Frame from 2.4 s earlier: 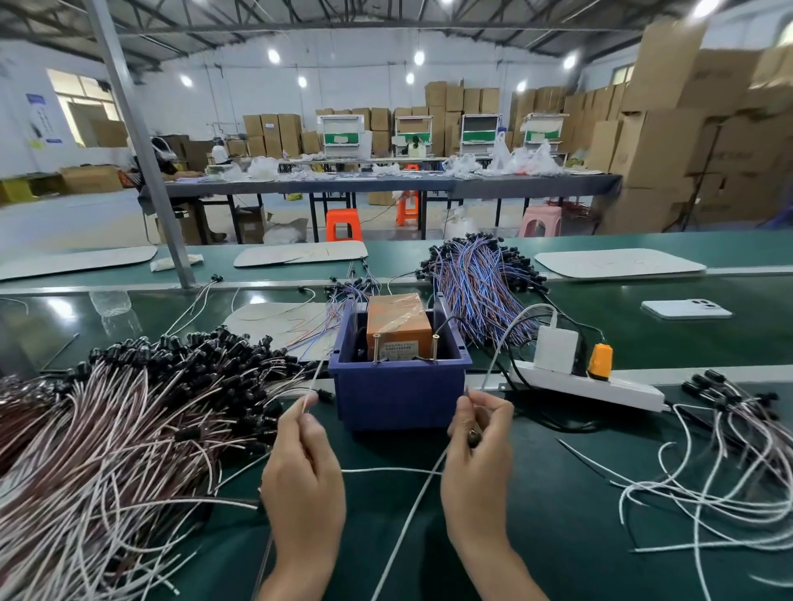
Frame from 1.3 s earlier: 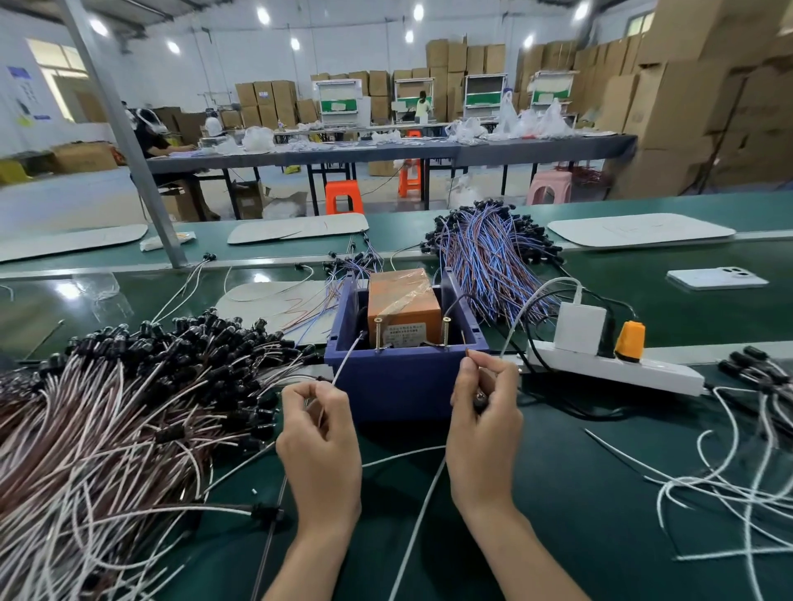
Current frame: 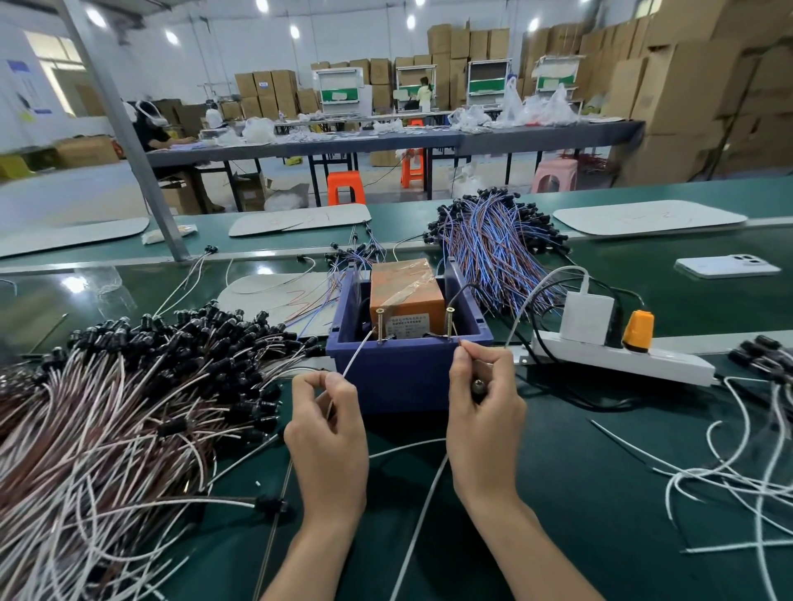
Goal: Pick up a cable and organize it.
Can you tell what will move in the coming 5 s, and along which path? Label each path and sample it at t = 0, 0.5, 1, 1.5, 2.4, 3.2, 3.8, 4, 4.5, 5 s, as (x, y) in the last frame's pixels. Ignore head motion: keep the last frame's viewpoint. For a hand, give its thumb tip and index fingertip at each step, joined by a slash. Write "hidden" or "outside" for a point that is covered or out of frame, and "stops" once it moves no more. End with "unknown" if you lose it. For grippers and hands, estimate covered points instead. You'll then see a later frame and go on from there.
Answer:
white and brown cable with black indicator lamp: (399, 449) (399, 447) (398, 447) (398, 447) (397, 446) (549, 512) (775, 464) outside outside outside
left hand: (335, 374)/(345, 391) (335, 373)/(346, 391) (335, 375)/(347, 392) (337, 373)/(346, 392) (311, 376)/(328, 391) (501, 441)/(508, 388) (782, 483)/(748, 418) outside (773, 428)/(746, 435) (760, 437)/(769, 449)
right hand: (462, 352)/(458, 354) (459, 355)/(454, 353) (457, 354)/(454, 353) (453, 356)/(452, 354) (468, 366)/(464, 363) (620, 382)/(553, 448) outside outside outside outside

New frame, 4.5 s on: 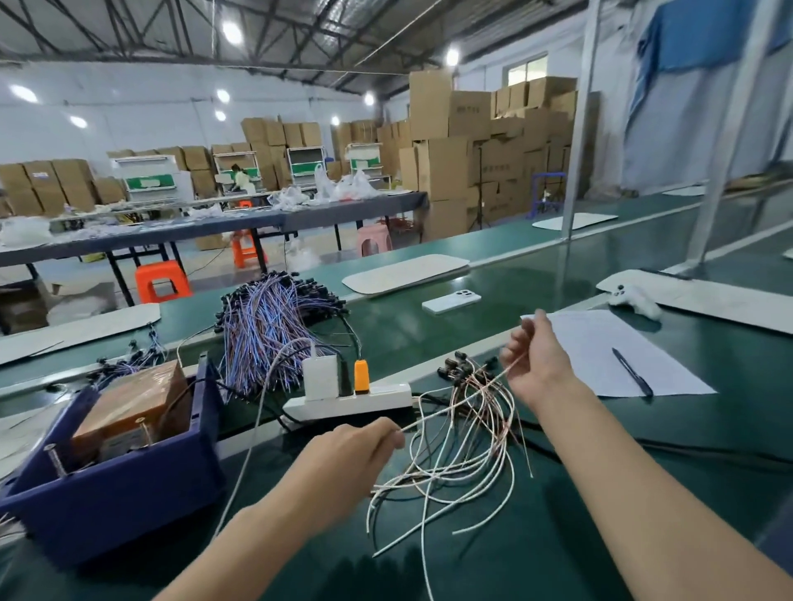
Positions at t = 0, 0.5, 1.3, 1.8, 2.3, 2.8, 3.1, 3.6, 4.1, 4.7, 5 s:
left hand: (399, 432)/(399, 441) (427, 435)/(430, 442) (224, 531)/(242, 511) outside outside outside/(18, 580) outside outside outside outside/(81, 588) outside/(108, 590)
right hand: (532, 311)/(524, 325) (459, 360)/(457, 360) (212, 486)/(186, 475) outside outside (43, 575)/(20, 581) (156, 492)/(126, 519) (241, 464)/(228, 481) (276, 470)/(285, 521) (175, 479)/(163, 517) (53, 562)/(24, 595)

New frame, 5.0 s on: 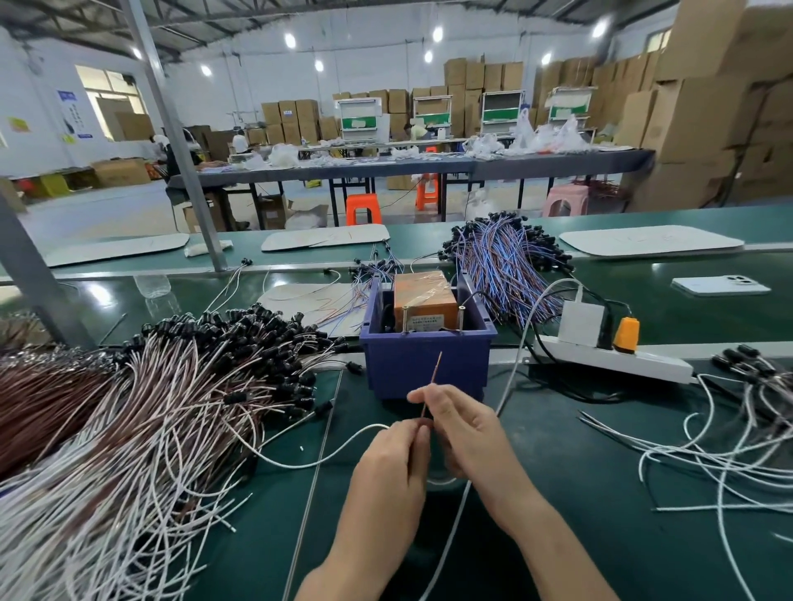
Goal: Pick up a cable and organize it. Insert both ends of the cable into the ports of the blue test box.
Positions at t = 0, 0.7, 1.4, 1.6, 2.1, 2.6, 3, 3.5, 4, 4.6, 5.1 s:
white and brown cable with black indicator lamp: (378, 427) (401, 442) (417, 471) (421, 471) (422, 453) (424, 440) stops
left hand: (423, 427)/(438, 425) (276, 403)/(282, 384) (336, 424)/(312, 352) (348, 417)/(334, 358) (370, 350)/(371, 360) (384, 347)/(389, 346) (382, 349)/(388, 349) (384, 350)/(389, 352) stops
right hand: (429, 388)/(404, 403) (513, 373)/(490, 394) (518, 380)/(489, 382) (497, 378)/(475, 362) (493, 352)/(488, 346) (483, 347)/(480, 345) (482, 350)/(481, 349) (476, 351)/(474, 349) (478, 350)/(475, 349) (475, 350)/(472, 350) (471, 350)/(471, 347)

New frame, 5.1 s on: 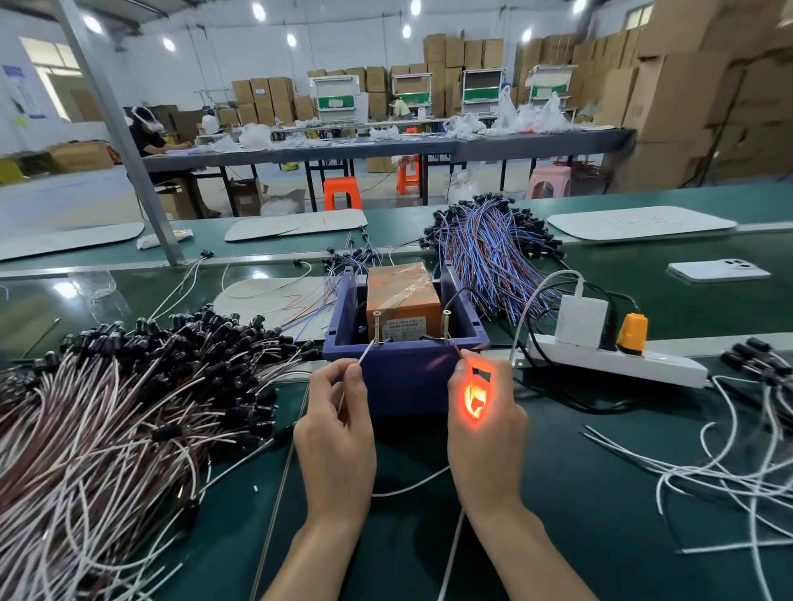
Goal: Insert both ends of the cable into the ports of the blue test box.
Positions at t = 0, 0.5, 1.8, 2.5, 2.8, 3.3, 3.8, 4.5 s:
white and brown cable with black indicator lamp: (405, 489) (405, 489) (734, 483) outside outside hidden hidden hidden
left hand: (356, 369)/(363, 371) (349, 368)/(359, 369) (731, 495)/(759, 459) outside outside (419, 451)/(433, 441) (263, 453)/(263, 439) (420, 479)/(437, 480)
right hand: (458, 366)/(458, 362) (461, 367)/(458, 363) outside outside outside (424, 435)/(393, 413) (407, 461)/(381, 470) (452, 414)/(411, 415)

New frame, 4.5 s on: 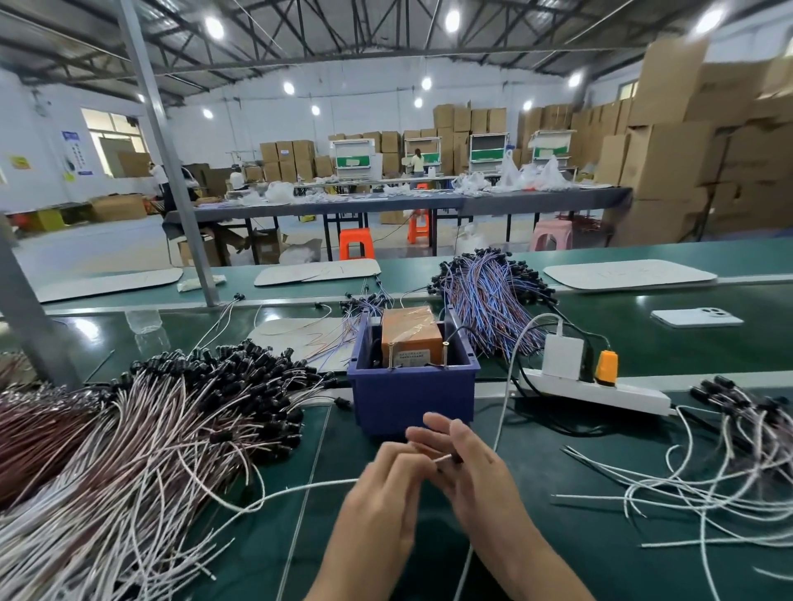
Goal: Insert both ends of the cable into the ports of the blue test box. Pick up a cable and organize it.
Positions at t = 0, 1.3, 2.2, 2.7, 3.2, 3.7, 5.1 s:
white and brown cable with black indicator lamp: (328, 483) (421, 470) (354, 430) (365, 461) (414, 477) (410, 468) (407, 449)
left hand: (423, 468)/(436, 468) (451, 476)/(455, 435) (397, 440)/(419, 405) (254, 373)/(196, 328) (360, 420)/(375, 426) (358, 412)/(365, 400) (359, 379)/(357, 375)
right hand: (447, 417)/(417, 421) (569, 424)/(598, 478) (401, 455)/(384, 449) (426, 452)/(416, 461) (486, 418)/(461, 425) (483, 390)/(475, 371) (468, 384)/(459, 368)

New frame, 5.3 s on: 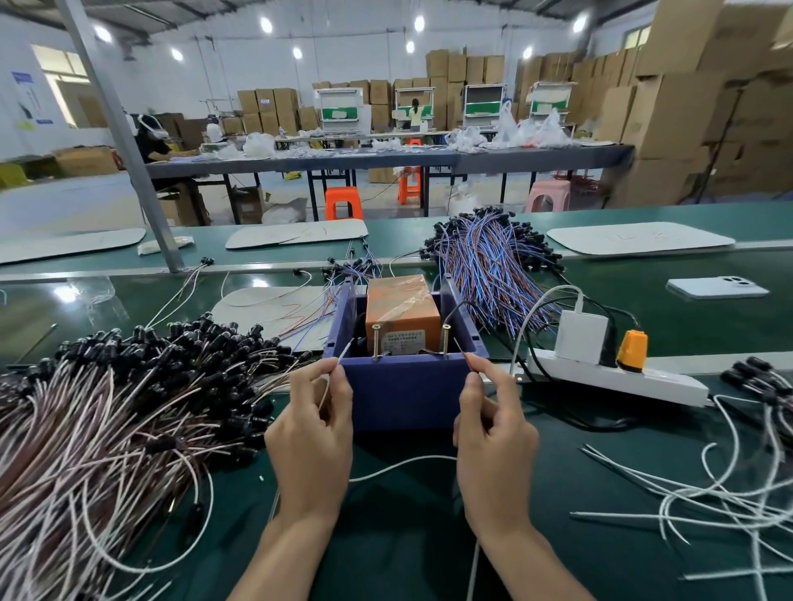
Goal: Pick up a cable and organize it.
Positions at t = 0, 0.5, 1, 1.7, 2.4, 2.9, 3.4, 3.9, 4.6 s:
white and brown cable with black indicator lamp: (396, 465) (399, 463) (399, 462) (400, 462) (401, 460) (401, 460) (392, 475) (420, 502) outside
left hand: (339, 374)/(334, 367) (349, 376)/(347, 366) (352, 376)/(350, 367) (353, 379)/(350, 366) (356, 380)/(352, 367) (358, 380)/(355, 368) (309, 386)/(306, 383) (325, 438)/(291, 382) (782, 577)/(774, 548)
right hand: (472, 381)/(460, 362) (467, 382)/(461, 356) (465, 383)/(459, 357) (466, 383)/(457, 358) (469, 384)/(456, 358) (465, 380)/(454, 357) (471, 401)/(461, 376) (525, 439)/(505, 417) outside

